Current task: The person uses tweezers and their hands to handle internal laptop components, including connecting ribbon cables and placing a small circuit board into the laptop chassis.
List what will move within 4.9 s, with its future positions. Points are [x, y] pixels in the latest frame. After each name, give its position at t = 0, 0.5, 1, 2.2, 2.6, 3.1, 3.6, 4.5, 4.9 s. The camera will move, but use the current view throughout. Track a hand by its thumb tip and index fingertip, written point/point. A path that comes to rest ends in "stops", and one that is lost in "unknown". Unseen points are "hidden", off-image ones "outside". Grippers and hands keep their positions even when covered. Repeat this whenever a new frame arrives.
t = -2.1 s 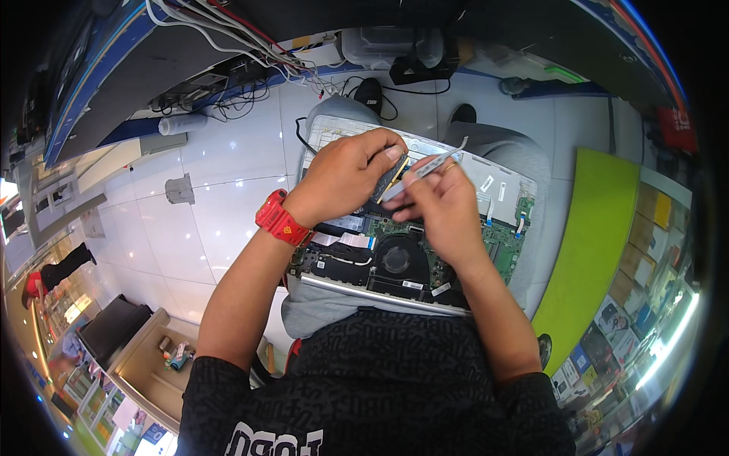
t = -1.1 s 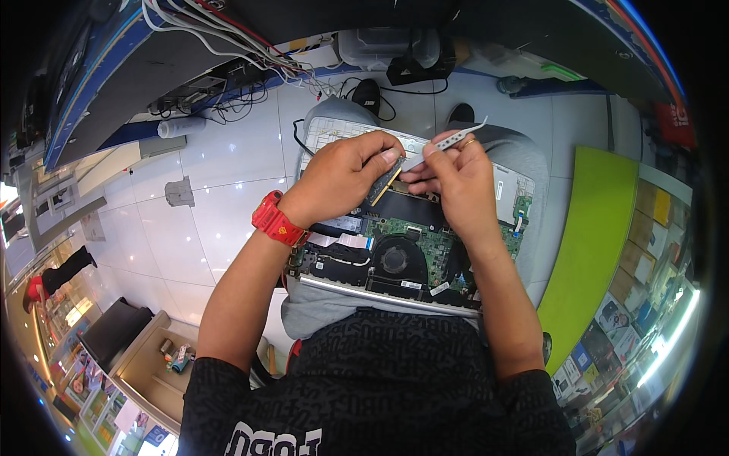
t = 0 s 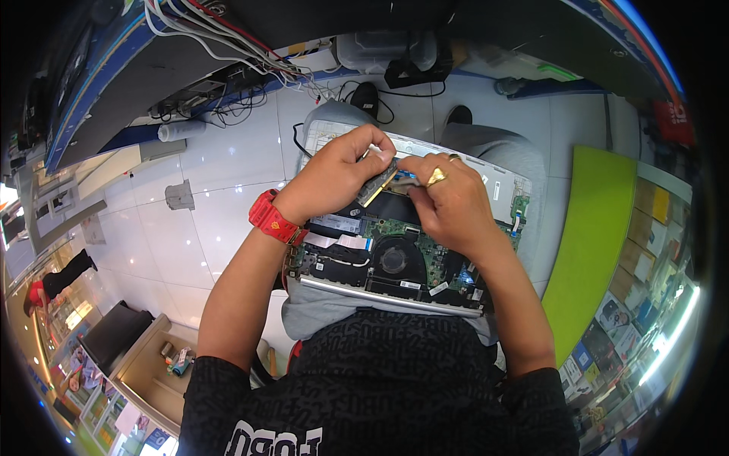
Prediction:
RAM module with gold contacts: [378, 186] [388, 146] [393, 164] stops
curved metal tweezers: [410, 181] [430, 163] [458, 152] [426, 161] [436, 152] [426, 161] [428, 159] [449, 135] [448, 137]
left hand: [389, 154]/[390, 156] [386, 139]/[396, 155] [400, 148]/[399, 176] [398, 154]/[387, 176] stops
right hand: [414, 185]/[408, 167] [395, 170]/[396, 179] [465, 140]/[445, 143] [427, 143]/[418, 151] [434, 136]/[424, 146] [427, 141]/[418, 153] [426, 141]/[416, 151] [447, 117]/[439, 130] [444, 119]/[436, 133]

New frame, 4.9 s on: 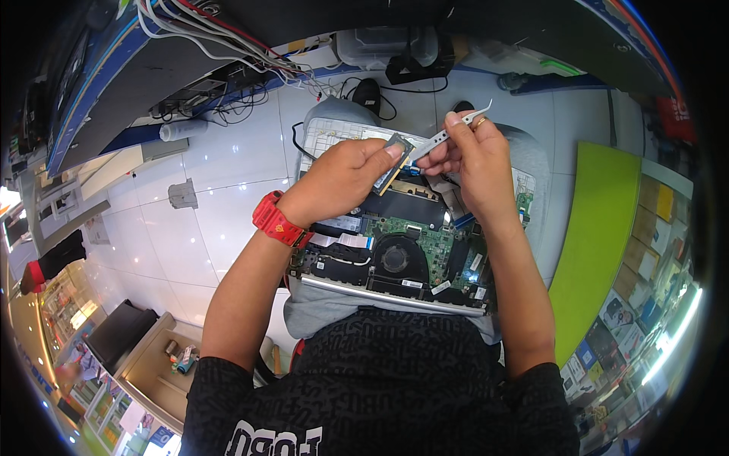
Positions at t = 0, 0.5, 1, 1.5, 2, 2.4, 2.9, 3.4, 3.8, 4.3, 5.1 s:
RAM module with gold contacts: [393, 164] [393, 165] [397, 165] [393, 161] [392, 140] [483, 137] [503, 258] [516, 263] [519, 268] [503, 258] [502, 259]
left hand: [399, 150]/[388, 173] [399, 150]/[387, 175] [401, 148]/[388, 179] [402, 158]/[395, 171] [390, 157]/[378, 160] [406, 168]/[396, 125] [402, 176]/[382, 130] unknown

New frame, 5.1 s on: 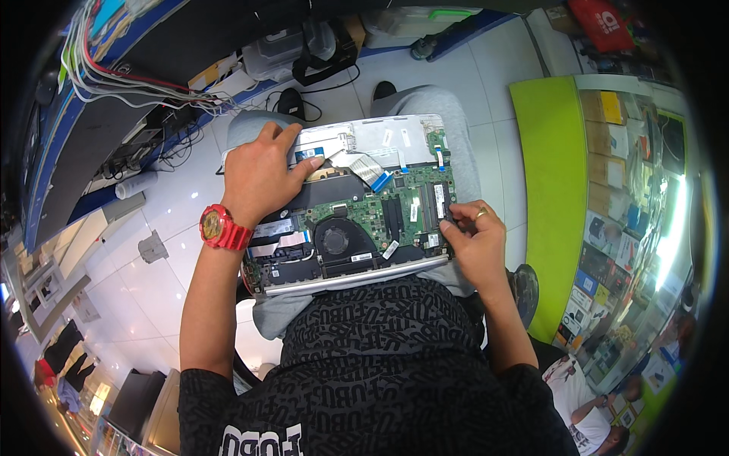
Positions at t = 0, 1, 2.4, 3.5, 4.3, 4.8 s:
left hand: [314, 161]/[297, 130] [313, 162]/[296, 132] [303, 144]/[299, 129] [360, 181]/[346, 160] [356, 180]/[343, 177] [362, 188]/[354, 181]
right hand: [444, 225]/[453, 211] [425, 223]/[449, 207] [451, 169]/[456, 147] [391, 176]/[383, 152] [387, 166]/[386, 157] [388, 167]/[388, 160]

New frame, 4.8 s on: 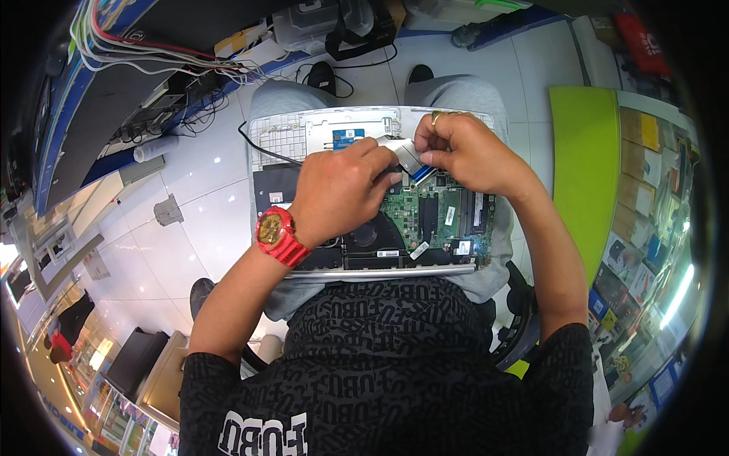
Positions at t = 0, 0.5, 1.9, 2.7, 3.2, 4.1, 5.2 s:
left hand: [395, 179]/[387, 169] [396, 179]/[387, 169] [407, 187]/[397, 182] [419, 190]/[410, 181] [418, 193]/[412, 181] [412, 189]/[408, 181] [423, 193]/[418, 177]
right hand: [425, 159]/[426, 151] [424, 163]/[426, 153] [434, 162]/[435, 159] [443, 169]/[434, 166] [445, 177]/[434, 171] [467, 153]/[464, 146] [455, 159]/[453, 158]

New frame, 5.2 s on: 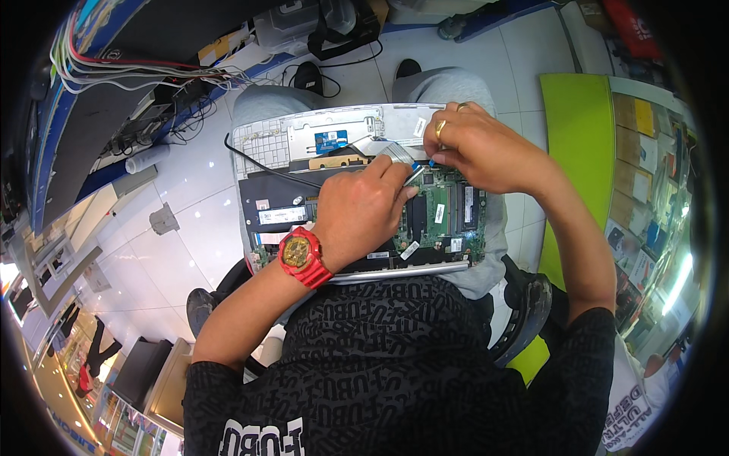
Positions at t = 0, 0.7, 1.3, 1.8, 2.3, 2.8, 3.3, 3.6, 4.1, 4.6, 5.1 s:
left hand: [410, 192]/[404, 175] [411, 192]/[405, 176] [409, 192]/[404, 176] [410, 193]/[409, 180] [399, 201]/[427, 179] [400, 203]/[430, 176] [398, 204]/[429, 169] [395, 201]/[420, 170] [284, 182]/[280, 164] [248, 162]/[242, 162] [254, 147]/[252, 153]
right hand: [441, 155]/[440, 154] [435, 157]/[432, 153] [437, 152]/[431, 148] [439, 156]/[433, 150] [440, 155]/[432, 149] [440, 157]/[433, 148] [442, 157]/[432, 147] [442, 155]/[428, 143] [441, 150]/[436, 128] [476, 132]/[480, 109] [413, 98]/[417, 94]

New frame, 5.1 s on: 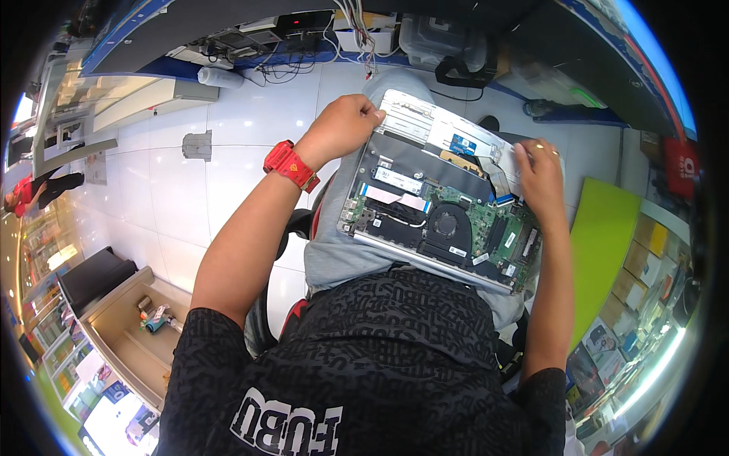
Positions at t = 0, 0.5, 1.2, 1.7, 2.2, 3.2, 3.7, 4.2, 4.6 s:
right hand: [519, 149]/[520, 148] [454, 201]/[454, 195] stops

